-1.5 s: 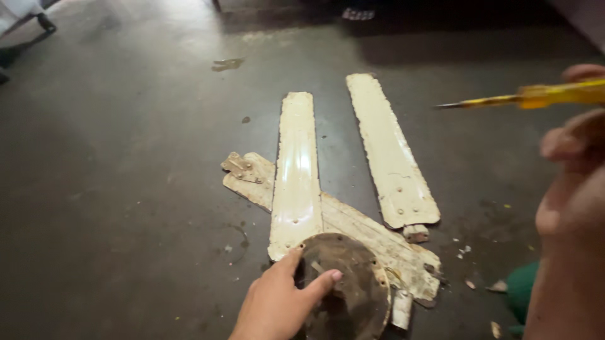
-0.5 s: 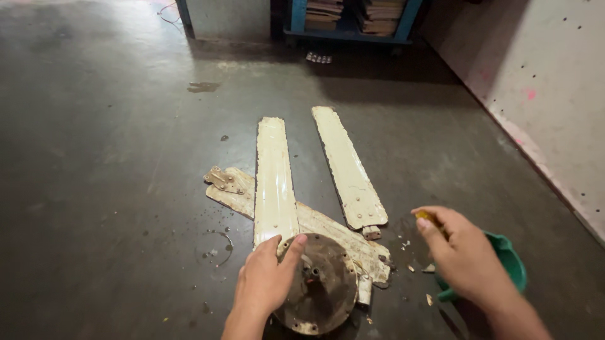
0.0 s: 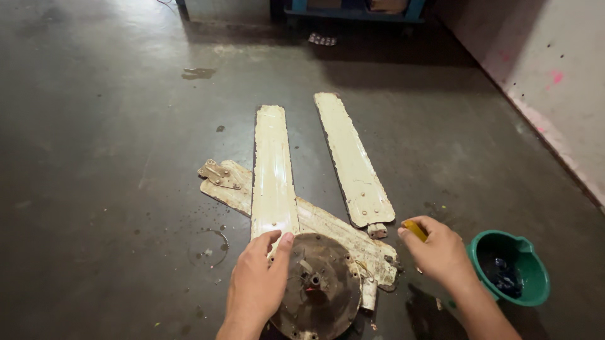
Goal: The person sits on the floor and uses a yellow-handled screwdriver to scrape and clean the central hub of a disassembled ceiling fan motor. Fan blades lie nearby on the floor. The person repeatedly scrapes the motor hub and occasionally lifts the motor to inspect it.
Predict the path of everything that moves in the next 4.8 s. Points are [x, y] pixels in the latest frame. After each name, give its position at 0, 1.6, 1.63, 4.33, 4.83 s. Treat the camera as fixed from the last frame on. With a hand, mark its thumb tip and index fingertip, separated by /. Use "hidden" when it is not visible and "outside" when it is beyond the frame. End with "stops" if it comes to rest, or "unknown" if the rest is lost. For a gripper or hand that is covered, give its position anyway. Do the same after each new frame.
round brown ceiling fan motor: [316, 285] [295, 309] stops

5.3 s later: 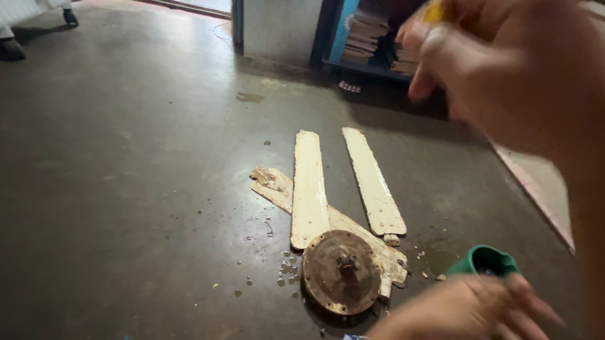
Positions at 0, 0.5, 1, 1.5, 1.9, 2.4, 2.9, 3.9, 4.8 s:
yellow-handled screwdriver: [437, 14] [442, 252] [393, 256] [383, 252] [382, 251] [374, 271] [388, 286] [373, 286] [372, 282]
round brown ceiling fan motor: [341, 271] [341, 271] [348, 267] [347, 267] [347, 266] [351, 273] [361, 283] [360, 267] [364, 267]
right hand: [421, 42]/[420, 68] [442, 242]/[436, 230] [400, 254]/[399, 243] [396, 247]/[394, 239] [396, 246]/[393, 242] [383, 274]/[373, 267] [403, 290]/[387, 286] [389, 293]/[376, 291] [389, 290]/[377, 289]

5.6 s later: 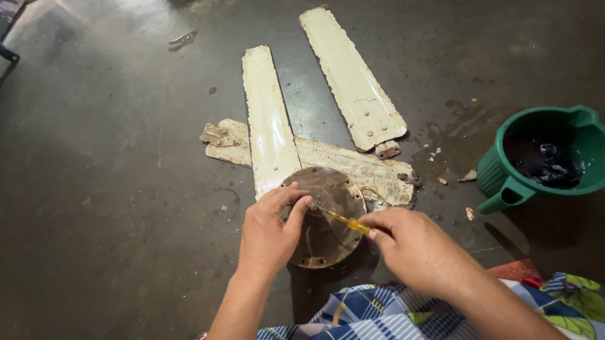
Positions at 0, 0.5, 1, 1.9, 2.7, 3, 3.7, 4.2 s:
left hand: [307, 199]/[303, 193] [308, 200]/[303, 193] [308, 201]/[303, 192] [306, 198]/[304, 196] [296, 211]/[294, 199] stops
right hand: [371, 233]/[361, 220] [358, 232]/[359, 243] [358, 221]/[360, 209] [362, 227]/[367, 220] [352, 234]/[356, 222] [356, 217]/[356, 207] [357, 216]/[354, 211] [352, 229]/[354, 212]

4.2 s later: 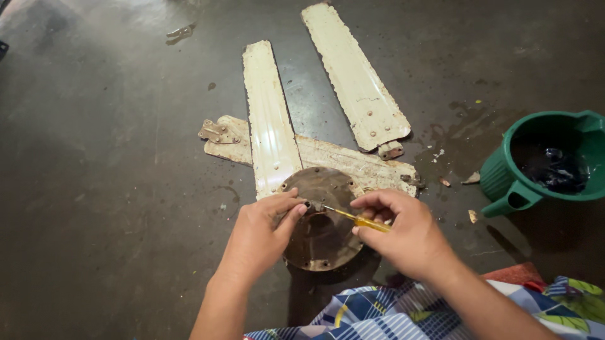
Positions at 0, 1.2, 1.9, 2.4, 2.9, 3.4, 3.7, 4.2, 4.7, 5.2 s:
round brown ceiling fan motor: [321, 218] [322, 219] [322, 218] [322, 219] [321, 220] [322, 218] [324, 217] [311, 209] [304, 203] [294, 207]
left hand: [301, 211]/[300, 201] [305, 211]/[304, 201] [307, 210]/[305, 200] [307, 211]/[305, 202] [309, 210]/[306, 200] [309, 203]/[304, 196] [311, 199]/[307, 189] [297, 189]/[294, 182] [265, 174]/[265, 178] [254, 174]/[254, 180]
right hand: [355, 228]/[356, 211] [363, 223]/[366, 220] [363, 225]/[373, 226] [364, 225]/[372, 221] [361, 227]/[371, 226] [367, 222]/[365, 218] [364, 213]/[361, 212] stops

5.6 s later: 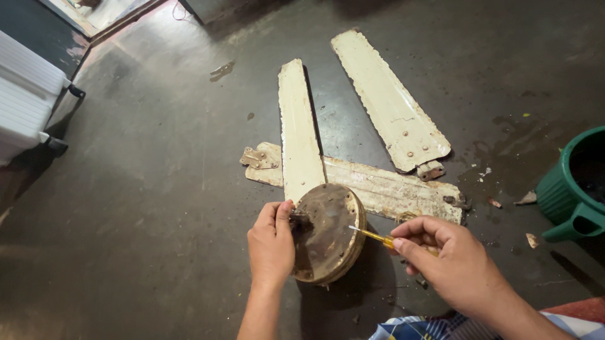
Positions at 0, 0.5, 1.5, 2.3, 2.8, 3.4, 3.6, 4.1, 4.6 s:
yellow-handled screwdriver: [386, 241] [387, 243] [380, 247] [380, 241] [379, 241] [379, 243] [378, 241] [377, 242] [372, 245]
round brown ceiling fan motor: [325, 233] [336, 235] [345, 235] stops
left hand: [287, 202]/[287, 207] [313, 208]/[308, 206] [333, 214]/[325, 209] stops
right hand: [395, 241]/[394, 241] [395, 243]/[393, 243] [385, 258]/[383, 246] [388, 250]/[385, 240] [384, 250]/[382, 241] [384, 251]/[381, 243] [384, 250]/[382, 242] [380, 250]/[378, 241] [383, 245]/[384, 260]

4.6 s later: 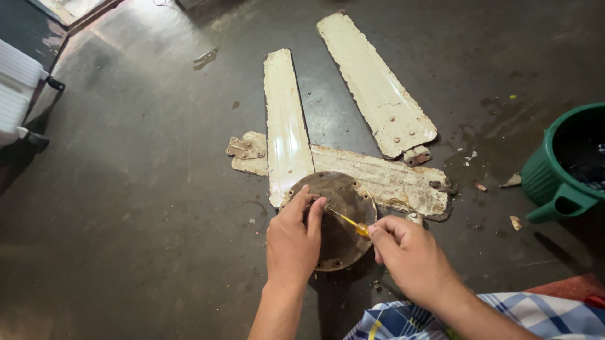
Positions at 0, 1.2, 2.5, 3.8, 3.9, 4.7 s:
right hand: [372, 228]/[373, 244] [364, 231]/[365, 232] [366, 238]/[361, 257] [369, 238]/[349, 251] [366, 237]/[349, 250] [363, 236]/[361, 239]

